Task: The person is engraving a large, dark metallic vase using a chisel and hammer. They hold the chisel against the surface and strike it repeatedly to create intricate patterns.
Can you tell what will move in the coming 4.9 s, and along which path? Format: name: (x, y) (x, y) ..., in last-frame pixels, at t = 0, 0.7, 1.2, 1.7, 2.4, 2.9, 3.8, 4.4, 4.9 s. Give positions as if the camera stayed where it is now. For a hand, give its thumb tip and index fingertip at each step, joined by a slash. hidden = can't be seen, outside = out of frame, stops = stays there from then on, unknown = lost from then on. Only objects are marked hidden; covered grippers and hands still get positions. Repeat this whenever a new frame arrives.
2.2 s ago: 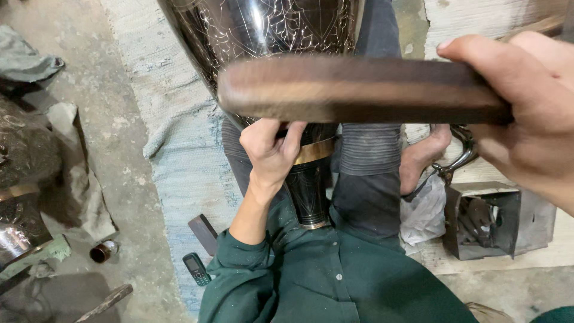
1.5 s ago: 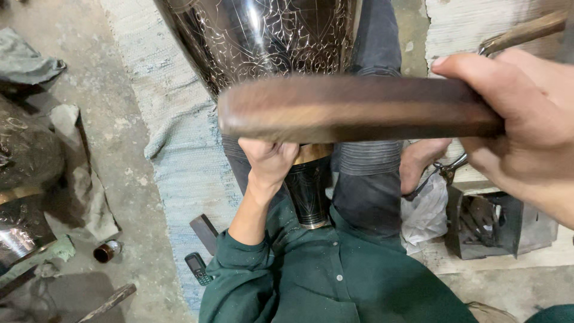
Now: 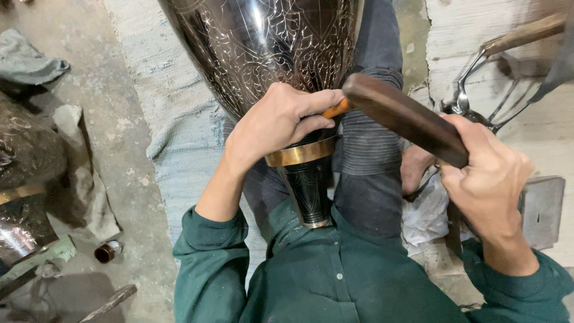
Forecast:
orange-handled chisel: (335, 109) (320, 80) (355, 96) (347, 92) (352, 103) (330, 93) (360, 105) (356, 95) (342, 86)
flat wooden mallet stick: (408, 121) (458, 127) (411, 155) (414, 146) (433, 130) (466, 102) (467, 138) (425, 160) (463, 111)
left hand: (334, 125)/(345, 93) (326, 101)/(328, 64) (344, 113)/(370, 81) (340, 114)/(360, 72) (344, 117)/(368, 89) (334, 110)/(335, 76) (347, 120)/(374, 92) (347, 112)/(364, 86) (338, 107)/(348, 75)
right hand: (440, 148)/(442, 118) (416, 170)/(437, 150) (395, 187)/(414, 163) (393, 183)/(414, 157) (428, 165)/(449, 135) (453, 140)/(477, 107) (424, 178)/(445, 160) (403, 191)/(425, 170) (423, 152)/(449, 135)

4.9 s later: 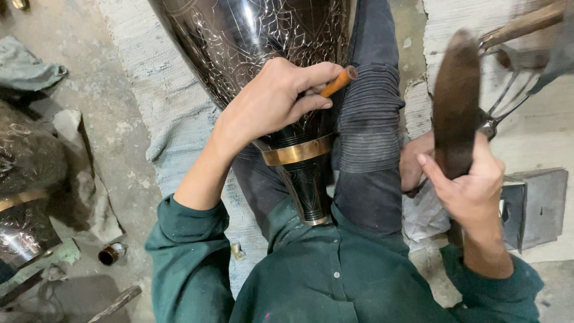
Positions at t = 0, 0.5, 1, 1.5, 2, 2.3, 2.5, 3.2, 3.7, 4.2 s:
large dark engraved metal vase: (269, 50) (269, 50) (269, 50) (269, 50) (269, 50) (257, 43) (251, 49) (254, 44) (244, 47) (231, 53)
orange-handled chisel: (335, 84) (337, 89) (327, 92) (236, 86) (267, 171) hidden hidden hidden hidden (265, 208)
flat wooden mallet stick: (456, 108) (456, 80) (400, 111) (480, 89) (413, 146) (385, 204) (385, 204) hidden hidden hidden
left hand: (333, 105)/(341, 73) (333, 108)/(340, 76) (327, 108)/(327, 82) (257, 89)/(239, 68) (268, 174)/(276, 169) (284, 190)/(289, 160) (297, 204)/(292, 164) (269, 225)/(298, 195) (271, 230)/(314, 219) (265, 232)/(313, 214)
right hand: (421, 148)/(446, 130) (435, 126)/(456, 97) (438, 150)/(438, 112) (437, 141)/(464, 118) (409, 168)/(439, 144) (410, 132)/(428, 107) (411, 66)/(420, 42) outside unknown

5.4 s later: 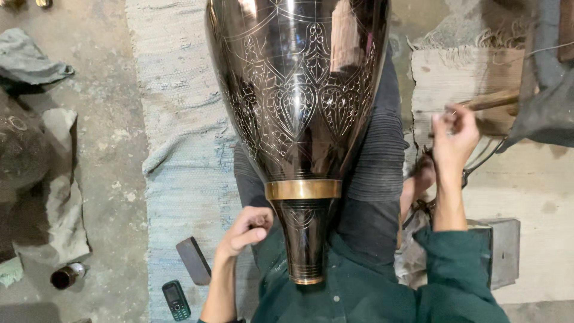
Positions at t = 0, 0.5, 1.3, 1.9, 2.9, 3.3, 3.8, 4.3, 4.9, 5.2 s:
orange-handled chisel: hidden (267, 126) (331, 107) (348, 121) (288, 125) (312, 118) (360, 132) (374, 115) (379, 124) (380, 122)
flat wooden mallet stick: hidden (439, 258) (417, 127) (425, 121) (387, 95) (395, 99) (440, 147) (437, 152) (468, 144) (453, 138)
left hand: (266, 234)/(267, 227) (288, 139)/(283, 125) (331, 130)/(339, 84) (336, 136)/(360, 104) (308, 128)/(282, 110) (323, 126)/(310, 108) (340, 139)/(366, 121) (361, 136)/(388, 99) (358, 130)/(399, 114) (362, 134)/(398, 108)
right hand: (431, 117)/(444, 106) (399, 204)/(403, 198) (414, 166)/(430, 158) (447, 140)/(465, 128) (445, 94)/(441, 56) (466, 103)/(461, 64) (444, 170)/(461, 152) (411, 191)/(426, 174) (431, 181)/(450, 170) (448, 171)/(470, 153)

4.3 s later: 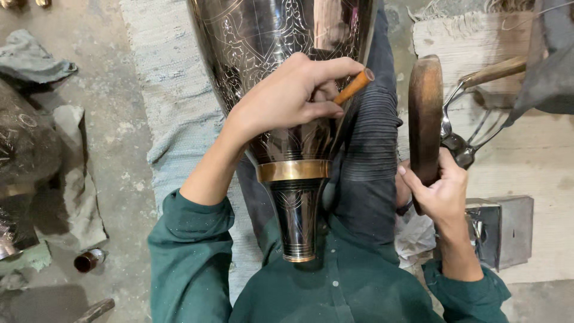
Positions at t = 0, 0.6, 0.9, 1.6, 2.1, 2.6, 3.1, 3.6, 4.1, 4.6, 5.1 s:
orange-handled chisel: (352, 88) (359, 98) (358, 95) (332, 84) (349, 89) (335, 85) (290, 97) (302, 93) (355, 102) (353, 79) (361, 89)
flat wooden mallet stick: (425, 126) (455, 115) (435, 108) (481, 59) (402, 116) (419, 85) (384, 62) (366, 57) (424, 121) (392, 139) (454, 112)
left hand: (340, 111)/(364, 70) (338, 105)/(379, 85) (341, 109)/(375, 79) (329, 105)/(338, 62) (335, 105)/(366, 74) (331, 103)/(343, 65) (308, 104)/(288, 85) (314, 105)/(301, 83) (336, 115)/(364, 94) (340, 100)/(364, 54) (339, 101)/(377, 75)
right hand: (403, 168)/(418, 150) (423, 157)/(442, 145) (438, 145)/(460, 124) (441, 119)/(472, 98) (414, 144)/(427, 126) (457, 111)/(465, 77) (457, 83)/(437, 45) (450, 74)/(429, 33) (436, 146)/(451, 119) (400, 169)/(418, 134) (421, 151)/(443, 128)

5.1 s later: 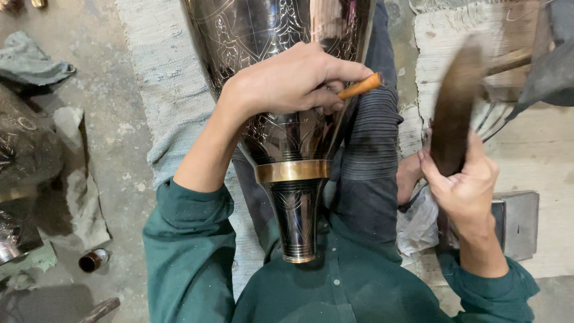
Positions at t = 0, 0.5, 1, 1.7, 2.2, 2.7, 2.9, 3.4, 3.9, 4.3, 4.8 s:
orange-handled chisel: (359, 88) (339, 69) (358, 96) (295, 82) (282, 87) (293, 95) (311, 84) (297, 92) (335, 72) (357, 84) (354, 85)
flat wooden mallet stick: (456, 109) (434, 88) (426, 127) (385, 48) (415, 33) (365, 62) (386, 55) (363, 54) (477, 51) (468, 91) (428, 114)
left hand: (337, 101)/(375, 73) (332, 96)/(342, 54) (335, 102)/(370, 84) (310, 95)/(294, 61) (302, 95)/(281, 71) (309, 94)/(288, 77) (319, 94)/(307, 71) (313, 98)/(295, 79) (335, 96)/(337, 61) (343, 107)/(364, 77) (341, 112)/(360, 81)
right hand: (422, 150)/(444, 126) (451, 127)/(470, 86) (418, 152)/(442, 125) (454, 76)/(430, 12) (459, 75)/(440, 22) (456, 64)/(418, 17) (472, 65)/(434, 21) (466, 70)/(429, 11) (477, 106)/(480, 56) (447, 142)/(472, 104) (443, 146)/(469, 104)

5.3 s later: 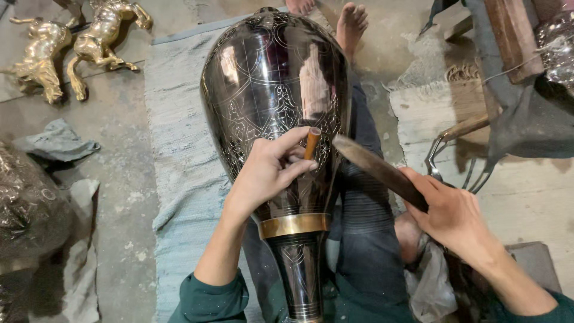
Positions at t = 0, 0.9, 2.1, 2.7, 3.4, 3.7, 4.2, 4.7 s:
orange-handled chisel: (311, 145) (321, 152) (281, 175) (277, 166) (290, 157) (296, 163) (322, 151) (342, 164)
flat wooden mallet stick: (384, 174) (427, 136) (317, 150) (360, 141) (355, 110) (363, 142) (415, 152) (402, 186)
left hand: (315, 165)/(315, 129) (317, 169)/(326, 139) (292, 178)/(280, 173) (293, 167)/(281, 158) (302, 165)/(288, 152) (307, 165)/(294, 151) (323, 169)/(326, 138) (331, 181)/(351, 155)
right hand: (408, 202)/(406, 165) (426, 187)/(436, 141) (416, 173)/(362, 121) (436, 170)/(400, 118) (423, 147)/(393, 93) (437, 149)/(400, 105) (446, 189)/(442, 141) (419, 217)/(431, 180)

